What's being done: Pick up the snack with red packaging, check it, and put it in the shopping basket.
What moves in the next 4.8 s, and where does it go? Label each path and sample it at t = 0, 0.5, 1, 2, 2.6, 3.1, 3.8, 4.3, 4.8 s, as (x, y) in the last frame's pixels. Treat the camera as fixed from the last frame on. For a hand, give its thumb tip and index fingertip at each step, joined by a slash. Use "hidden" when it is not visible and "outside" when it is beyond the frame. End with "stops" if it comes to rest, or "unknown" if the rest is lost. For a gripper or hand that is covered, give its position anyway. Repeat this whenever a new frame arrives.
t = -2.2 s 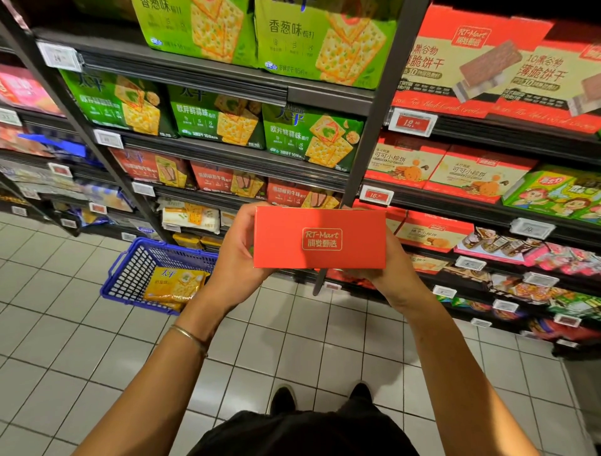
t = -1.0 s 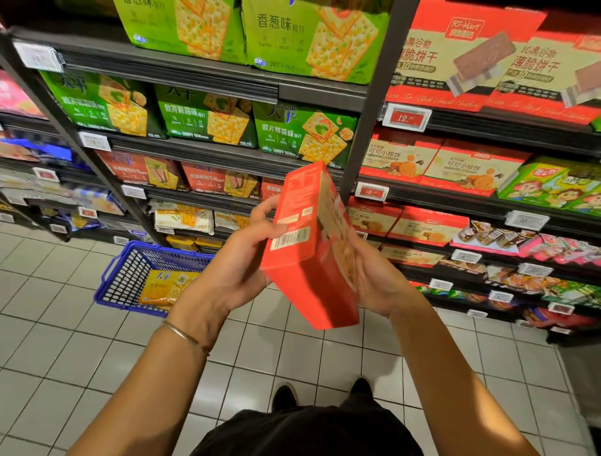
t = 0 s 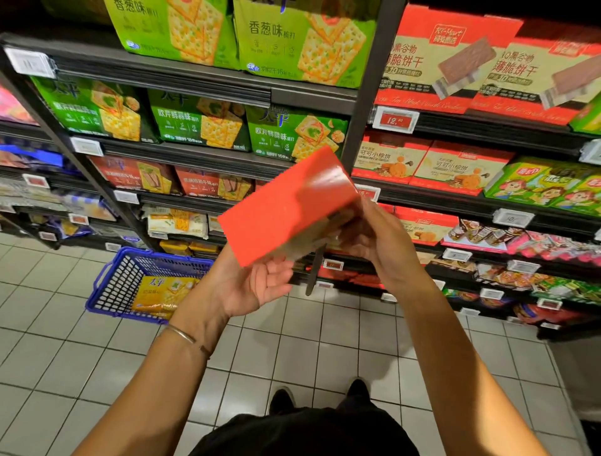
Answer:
red soda cracker box: (291, 209) (283, 229) (332, 236) (497, 101) outside outside outside outside outside
left hand: (270, 239)/(295, 254) (273, 252)/(301, 260) (300, 235)/(312, 239) (481, 101)/(445, 80) outside outside outside outside outside
right hand: (362, 197)/(342, 201) (367, 201)/(355, 181) (390, 201)/(403, 172) (548, 128)/(539, 99) outside outside outside outside outside

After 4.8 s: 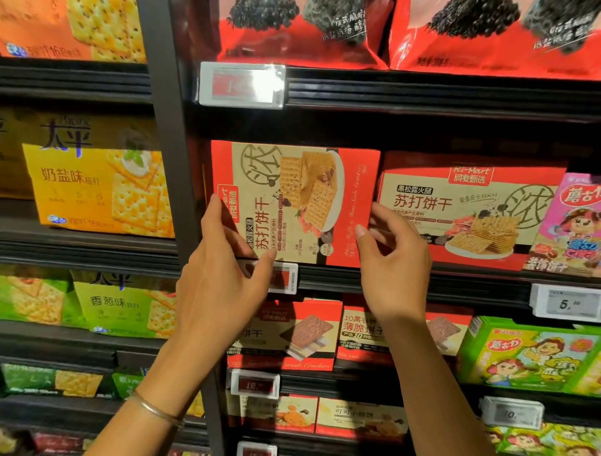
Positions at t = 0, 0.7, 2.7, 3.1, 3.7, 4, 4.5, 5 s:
red soda cracker box: (467, 212) (460, 209) (334, 423) outside outside outside outside outside
left hand: (271, 250)/(215, 192) (322, 250)/(292, 187) (240, 374)/(251, 355) unknown
right hand: (361, 224)/(370, 199) (482, 227)/(522, 204) outside/(390, 366) outside outside outside outside outside

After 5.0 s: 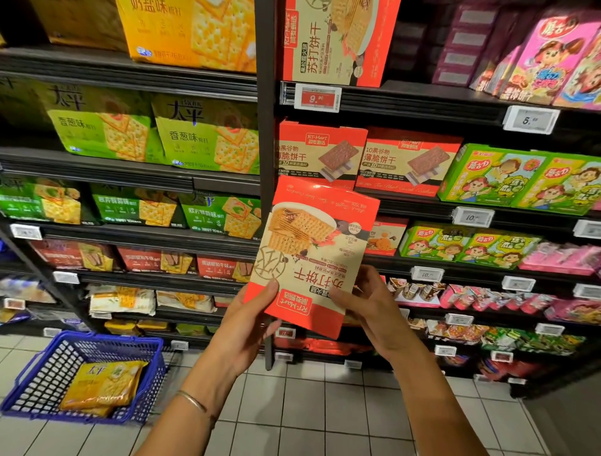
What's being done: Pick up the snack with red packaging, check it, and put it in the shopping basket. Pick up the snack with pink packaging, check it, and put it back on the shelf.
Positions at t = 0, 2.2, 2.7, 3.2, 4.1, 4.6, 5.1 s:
red soda cracker box: (313, 256) (86, 360) (107, 375) (111, 376) (125, 369) stops
left hand: (282, 286)/(282, 281) (34, 384)/(44, 398) (78, 386)/(80, 393) (86, 382)/(81, 383) outside/(23, 238) (418, 179)/(420, 178) (541, 51)/(533, 37)
right hand: (328, 296)/(338, 268) (109, 332)/(115, 346) (129, 363)/(133, 370) (120, 365)/(119, 369) (147, 229)/(155, 243) (506, 281)/(473, 275) outside/(590, 138)

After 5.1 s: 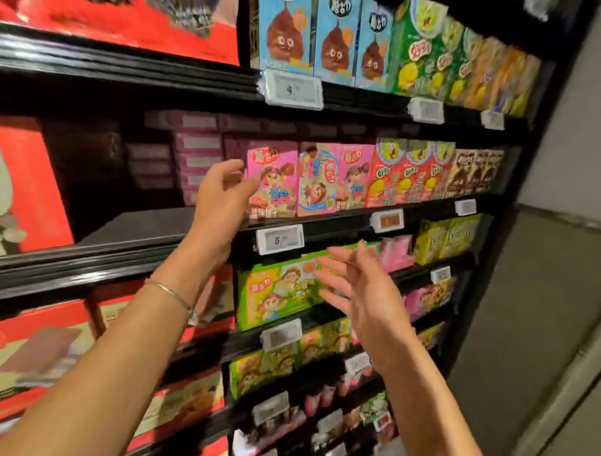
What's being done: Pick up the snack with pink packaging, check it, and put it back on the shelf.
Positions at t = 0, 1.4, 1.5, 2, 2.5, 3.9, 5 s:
pink cartoon biscuit box: (271, 181) (330, 258) (340, 276) (318, 321) (268, 323) (256, 341) (283, 323)
left hand: (255, 180)/(246, 166) (306, 272)/(294, 254) (312, 291)/(299, 271) (273, 333)/(259, 317) (245, 342)/(224, 305) (227, 368)/(215, 321) (241, 365)/(232, 333)
right hand: (359, 245)/(329, 254) (345, 275)/(329, 274) (346, 287)/(334, 281) (333, 286)/(311, 281) (296, 340)/(272, 332) (281, 368)/(262, 337) (304, 326)/(262, 321)

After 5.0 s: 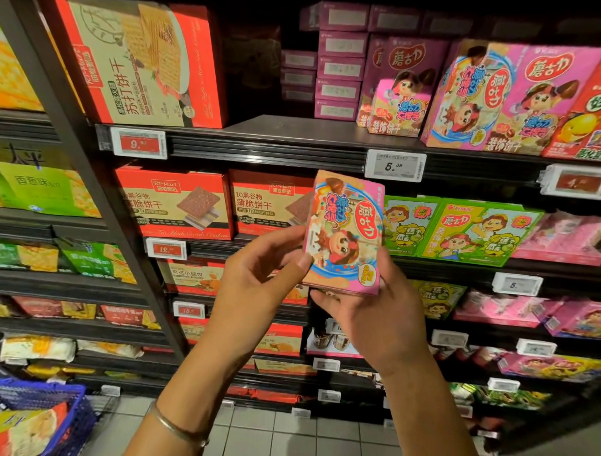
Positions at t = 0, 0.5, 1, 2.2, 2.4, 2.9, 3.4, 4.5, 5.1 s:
pink cartoon biscuit box: (344, 233) (342, 238) (364, 251) (396, 204) (415, 153) (386, 77) (403, 69) (411, 92) (414, 91)
pink cartoon biscuit box: (470, 94) (470, 94) (470, 94) (470, 94) (470, 94) (470, 94) (470, 94) (492, 95) (495, 205)
left hand: (302, 260)/(306, 233) (297, 267)/(292, 229) (326, 273)/(325, 244) (367, 209)/(360, 187) (417, 148)/(393, 139) (377, 50)/(407, 65) (387, 91)/(383, 58) (400, 106)/(387, 76) (511, 174)/(486, 174)
right hand: (373, 252)/(337, 234) (348, 268)/(340, 243) (379, 265)/(358, 252) (424, 229)/(417, 214) (406, 185)/(423, 153) (394, 130)/(411, 102) (420, 100)/(435, 88) (498, 100)/(559, 44) (542, 161)/(554, 131)

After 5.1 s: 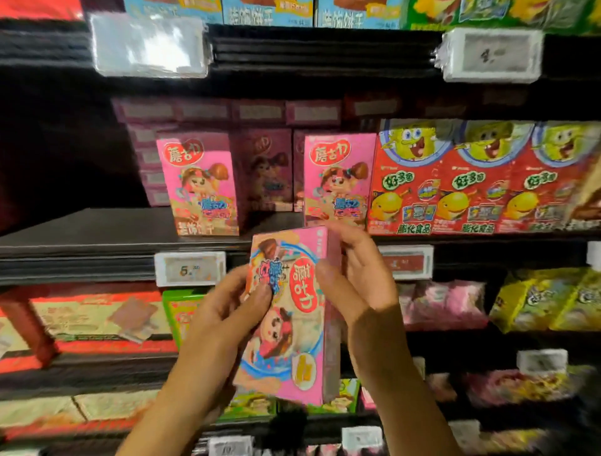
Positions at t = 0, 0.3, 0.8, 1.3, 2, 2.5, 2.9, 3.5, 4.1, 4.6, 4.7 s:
pink cartoon biscuit box: (289, 315) (308, 377) (330, 343) (353, 369) (365, 328) (375, 326) (352, 317) (361, 281) (356, 297) (349, 314) (340, 308)
right hand: (307, 267)/(315, 229) (349, 333)/(350, 325) (382, 326)/(375, 342) (412, 345)/(385, 319) (417, 348)/(379, 325) (439, 358)/(363, 339) (395, 324)/(344, 325) (368, 337)/(409, 272) (427, 282)/(388, 258) (401, 327)/(405, 288) (383, 332)/(399, 286)

